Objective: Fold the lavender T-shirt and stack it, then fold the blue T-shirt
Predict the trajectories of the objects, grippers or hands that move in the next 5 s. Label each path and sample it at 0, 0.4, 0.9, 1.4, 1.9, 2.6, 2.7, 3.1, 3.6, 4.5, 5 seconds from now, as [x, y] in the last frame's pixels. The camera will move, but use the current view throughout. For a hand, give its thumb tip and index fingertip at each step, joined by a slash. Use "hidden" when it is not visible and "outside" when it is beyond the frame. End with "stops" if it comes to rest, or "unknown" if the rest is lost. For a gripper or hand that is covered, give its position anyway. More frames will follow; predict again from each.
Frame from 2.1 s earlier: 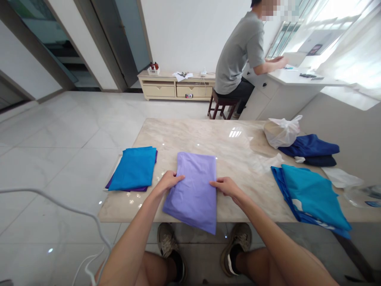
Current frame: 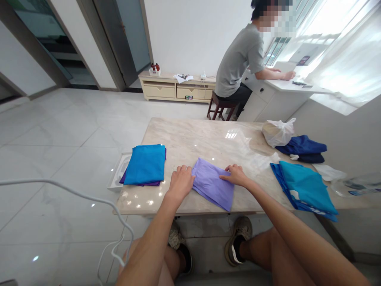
lavender T-shirt: [213, 184] [215, 185] [306, 167] [316, 183] stops
blue T-shirt with white logo: [146, 164] [146, 164] [146, 164] [146, 164] [146, 164] [147, 160] [150, 161] [167, 154] [227, 168] [228, 182] [219, 170]
left hand: [194, 176]/[192, 172] [197, 173]/[194, 171] [227, 173]/[223, 168] [219, 173]/[215, 169] [184, 170]/[182, 161] [160, 167]/[159, 170] [163, 166]/[162, 169] [185, 152]/[184, 157] [207, 146]/[202, 153] [215, 178]/[216, 174] [220, 153]/[217, 153]
right hand: [221, 176]/[226, 172] [223, 177]/[228, 179] [318, 153]/[321, 153] [340, 203]/[347, 201] [236, 164]/[235, 165] [215, 170]/[213, 173] [216, 170]/[214, 173] [223, 169]/[221, 165] [233, 159]/[229, 161] [226, 160]/[220, 162] [222, 182]/[219, 170]

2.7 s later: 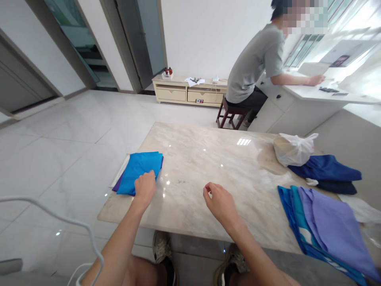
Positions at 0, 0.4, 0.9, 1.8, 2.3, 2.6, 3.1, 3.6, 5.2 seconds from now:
blue T-shirt with white logo: [141, 169] [153, 167] [216, 191] [215, 207] [206, 192] [214, 204] [215, 172] [209, 175] [210, 192]
left hand: [152, 176]/[152, 178] [172, 166]/[172, 170] [193, 163]/[191, 169] [205, 197]/[208, 192] [203, 176]/[206, 172] [186, 177]/[186, 179] [175, 169]/[175, 166] [193, 193]/[196, 178] [185, 197]/[181, 193]
right hand: [206, 188]/[205, 192] [214, 189]/[214, 183] [228, 179]/[223, 180] [215, 182]/[210, 182] [212, 204]/[211, 188] [224, 191]/[230, 202] [245, 190]/[244, 195] [219, 200]/[214, 187] [244, 197]/[250, 199]

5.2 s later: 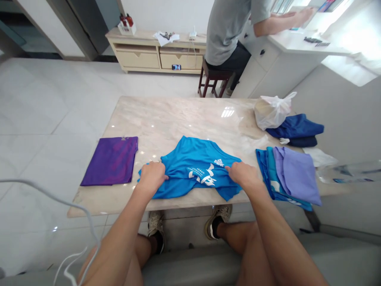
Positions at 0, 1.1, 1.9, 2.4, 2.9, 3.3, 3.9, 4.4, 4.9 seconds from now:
blue T-shirt with white logo: [192, 168] [182, 186] [157, 268] outside outside [207, 252] [197, 159] [194, 168] [192, 138]
right hand: [225, 166]/[230, 166] [183, 158]/[185, 165] [209, 226]/[194, 224] unknown

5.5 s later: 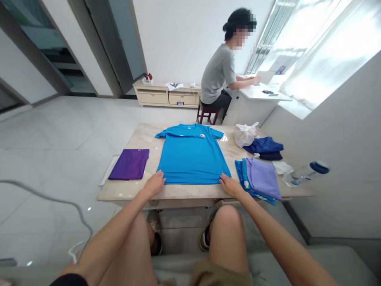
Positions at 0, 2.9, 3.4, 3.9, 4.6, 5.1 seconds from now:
blue T-shirt with white logo: [192, 155] [194, 167] stops
left hand: [165, 179]/[164, 176] [143, 269]/[154, 259] unknown

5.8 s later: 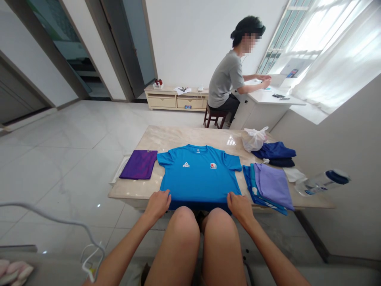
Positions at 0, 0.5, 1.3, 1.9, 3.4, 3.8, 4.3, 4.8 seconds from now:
left hand: [169, 195]/[169, 194] [178, 178]/[178, 168] [177, 178]/[178, 169] [177, 177]/[178, 169] [169, 179]/[171, 170] stops
right hand: [229, 194]/[229, 198] [218, 181]/[219, 172] [218, 180]/[219, 172] [218, 180]/[219, 172] [234, 170]/[240, 167] [234, 170]/[238, 165] [237, 166]/[243, 169] [237, 166]/[240, 169]

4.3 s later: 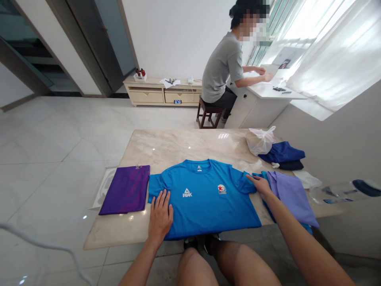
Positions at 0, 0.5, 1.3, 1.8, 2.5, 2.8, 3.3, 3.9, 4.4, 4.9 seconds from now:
left hand: [170, 205]/[171, 191] [169, 205]/[171, 191] [170, 204]/[171, 192] [170, 204]/[171, 192] [169, 205]/[171, 192] [169, 205]/[171, 192] [169, 205]/[171, 191] [176, 208]/[174, 194] stops
right hand: [247, 175]/[252, 176] [247, 175]/[249, 178] [254, 172]/[256, 173] [231, 175]/[227, 173] [215, 188]/[215, 180] [215, 186]/[215, 188] [213, 185]/[213, 172] [222, 189]/[222, 177] [230, 193]/[229, 181] [230, 192]/[230, 181]

